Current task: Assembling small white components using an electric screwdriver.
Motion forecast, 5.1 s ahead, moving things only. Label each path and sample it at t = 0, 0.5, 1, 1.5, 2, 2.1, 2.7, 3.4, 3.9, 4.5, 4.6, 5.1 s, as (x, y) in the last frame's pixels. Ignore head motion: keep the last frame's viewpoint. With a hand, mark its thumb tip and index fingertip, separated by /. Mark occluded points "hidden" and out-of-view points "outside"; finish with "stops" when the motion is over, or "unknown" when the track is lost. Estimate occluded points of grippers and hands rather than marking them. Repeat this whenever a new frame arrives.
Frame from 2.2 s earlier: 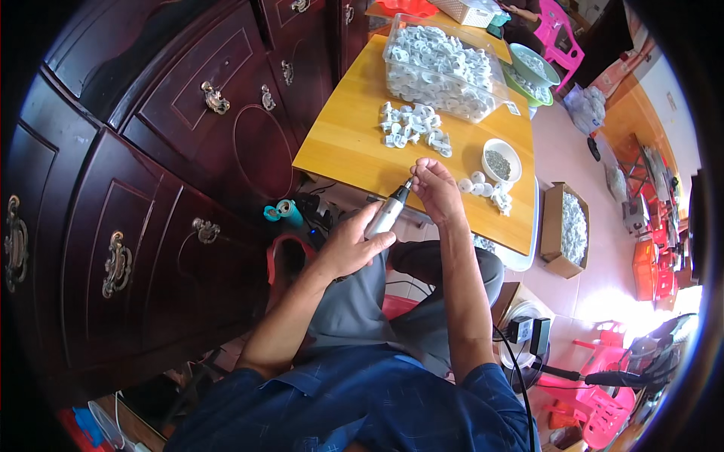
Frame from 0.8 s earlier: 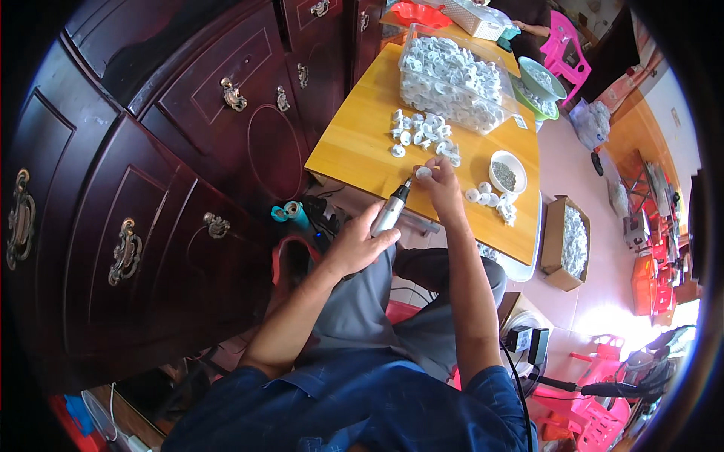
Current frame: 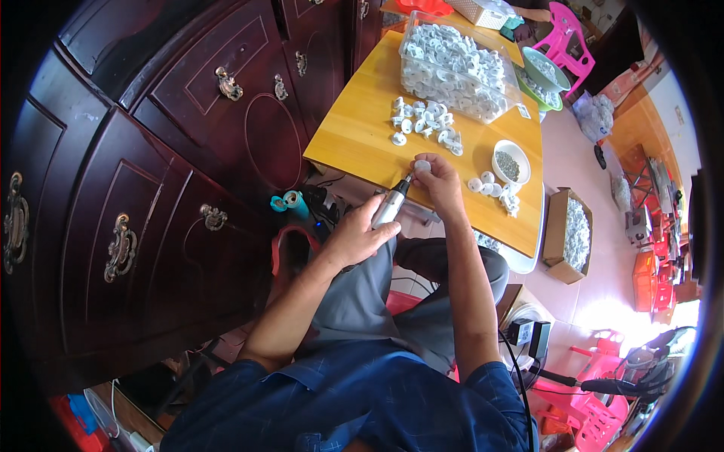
small white plastic component: (422, 167) (421, 168) (420, 170) (420, 169) (450, 169) (457, 169) (457, 169) (457, 169) (457, 169) hidden hidden hidden
right hand: (418, 166)/(415, 158) (416, 168)/(415, 161) (415, 171)/(416, 165) (414, 167)/(414, 163) (473, 171)/(476, 163) (493, 157)/(495, 151) (498, 157)/(497, 156) (502, 153)/(506, 153) (502, 158)/(508, 153) (435, 156)/(435, 157) (434, 158)/(432, 160) (433, 154)/(427, 154)

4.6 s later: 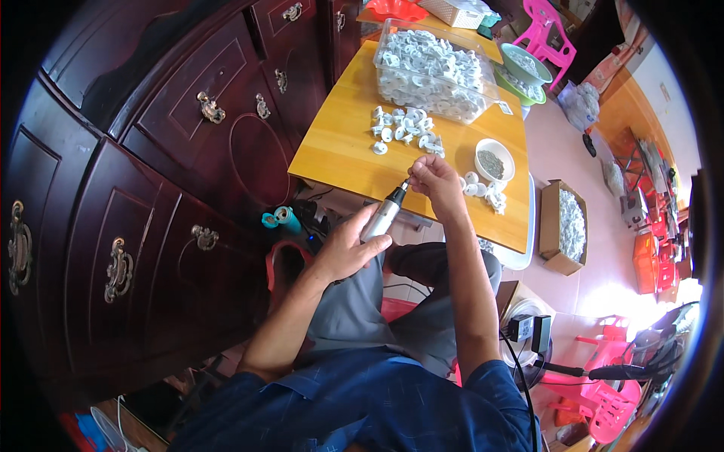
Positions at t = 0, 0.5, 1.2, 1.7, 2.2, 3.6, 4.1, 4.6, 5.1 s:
small white plastic component: (439, 153) (439, 153) (439, 153) (440, 154) (420, 175) (407, 181) (414, 177) hidden hidden
right hand: (416, 163)/(415, 166) (415, 160)/(409, 160) (440, 159)/(454, 150) (435, 158)/(444, 155) (416, 174)/(416, 166) (405, 184)/(404, 176) (412, 179)/(412, 175) (484, 149)/(484, 146) (483, 157)/(485, 157)

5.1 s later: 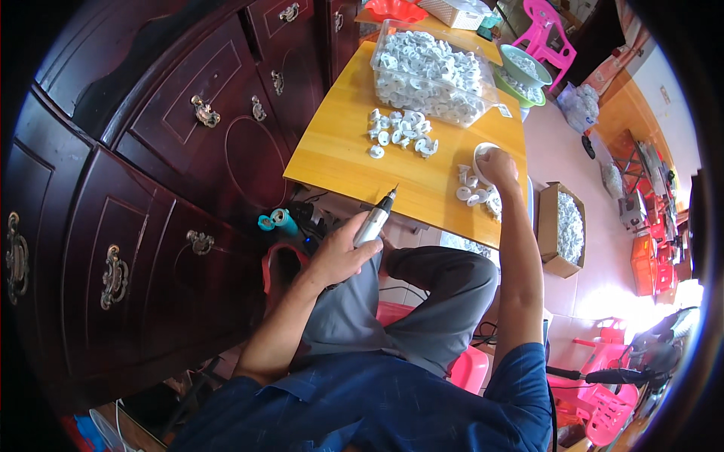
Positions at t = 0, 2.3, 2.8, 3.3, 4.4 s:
left hand: (380, 245)/(378, 221) (386, 247)/(376, 212) (385, 241)/(371, 207) (379, 239)/(369, 205) (386, 256)/(383, 216)
right hand: (482, 161)/(484, 160) (410, 178)/(410, 173) (426, 154)/(425, 156) (415, 162)/(408, 166) (421, 189)/(418, 184)

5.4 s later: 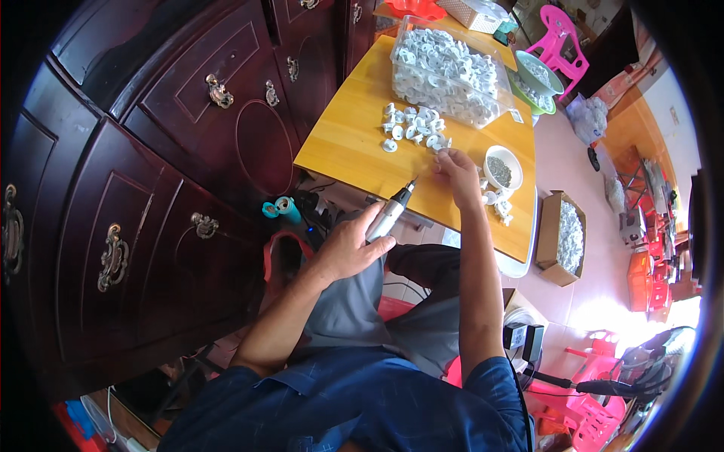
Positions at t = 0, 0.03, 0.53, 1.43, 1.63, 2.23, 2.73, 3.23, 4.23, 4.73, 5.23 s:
silver electric screwdriver: (388, 216) (388, 216) (387, 215) (390, 220) (390, 222) (392, 221) (383, 210) (369, 200) (329, 177) (369, 204) (382, 216)
left hand: (392, 240)/(381, 203) (392, 240)/(380, 203) (392, 240)/(382, 202) (392, 247)/(385, 206) (392, 248)/(385, 208) (392, 247)/(389, 209) (388, 235)/(380, 200) (378, 223)/(365, 192) (340, 193)/(333, 174) (376, 226)/(370, 199) (385, 242)/(381, 208)
right hand: (439, 151)/(434, 153) (440, 151)/(436, 153) (423, 175)/(413, 173) (429, 178)/(428, 173) (429, 180)/(428, 174) (429, 180)/(425, 166) (433, 168)/(432, 161) (418, 151)/(420, 148) (362, 140)/(363, 135) (401, 147)/(399, 147) (421, 170)/(420, 169)

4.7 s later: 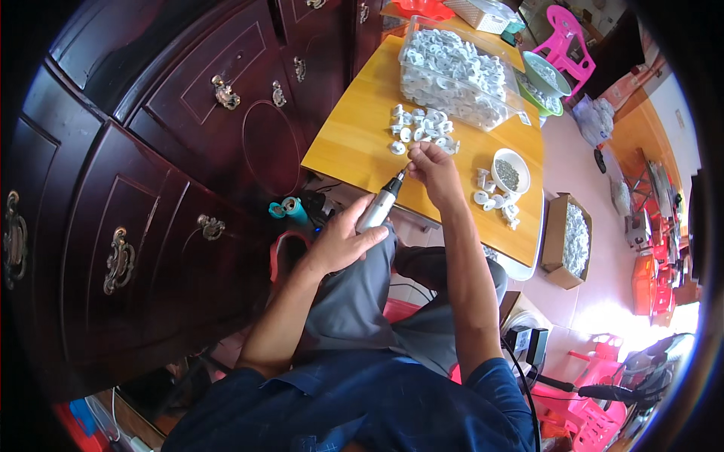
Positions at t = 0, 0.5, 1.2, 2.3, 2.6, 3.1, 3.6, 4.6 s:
silver electric screwdriver: (379, 207) (391, 219) (421, 223) (400, 214) (402, 214) (404, 213) (407, 217) (409, 217)
small white plastic component: (455, 146) (455, 146) (455, 146) (455, 146) (452, 143) (451, 169) (448, 174) (442, 177)
left hand: (386, 230)/(379, 201) (394, 246)/(391, 211) (423, 246)/(421, 214) (404, 239)/(408, 213) (405, 239)/(410, 214) (405, 240)/(410, 212) (411, 238)/(411, 214) (413, 235)/(413, 216)
right hand: (412, 149)/(409, 149) (431, 173)/(430, 172) (456, 184)/(456, 180) (447, 151)/(453, 155) (443, 146)/(452, 144) (447, 166)/(448, 159) (443, 171)/(443, 162) (435, 177)/(436, 168)

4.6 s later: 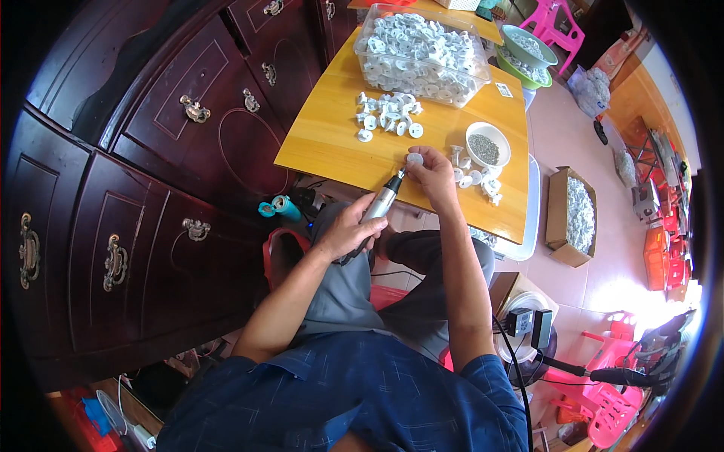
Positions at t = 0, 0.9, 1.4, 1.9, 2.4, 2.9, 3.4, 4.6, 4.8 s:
small white plastic component: (414, 159) (412, 163) (414, 163) (436, 159) (456, 174) stops
right hand: (409, 160)/(410, 151) (406, 166)/(408, 159) (406, 166)/(407, 158) (436, 161)/(433, 152) (480, 149)/(482, 147) (479, 147)/(485, 146) (475, 125)/(476, 125) (404, 149)/(399, 147) (421, 136)/(426, 127)

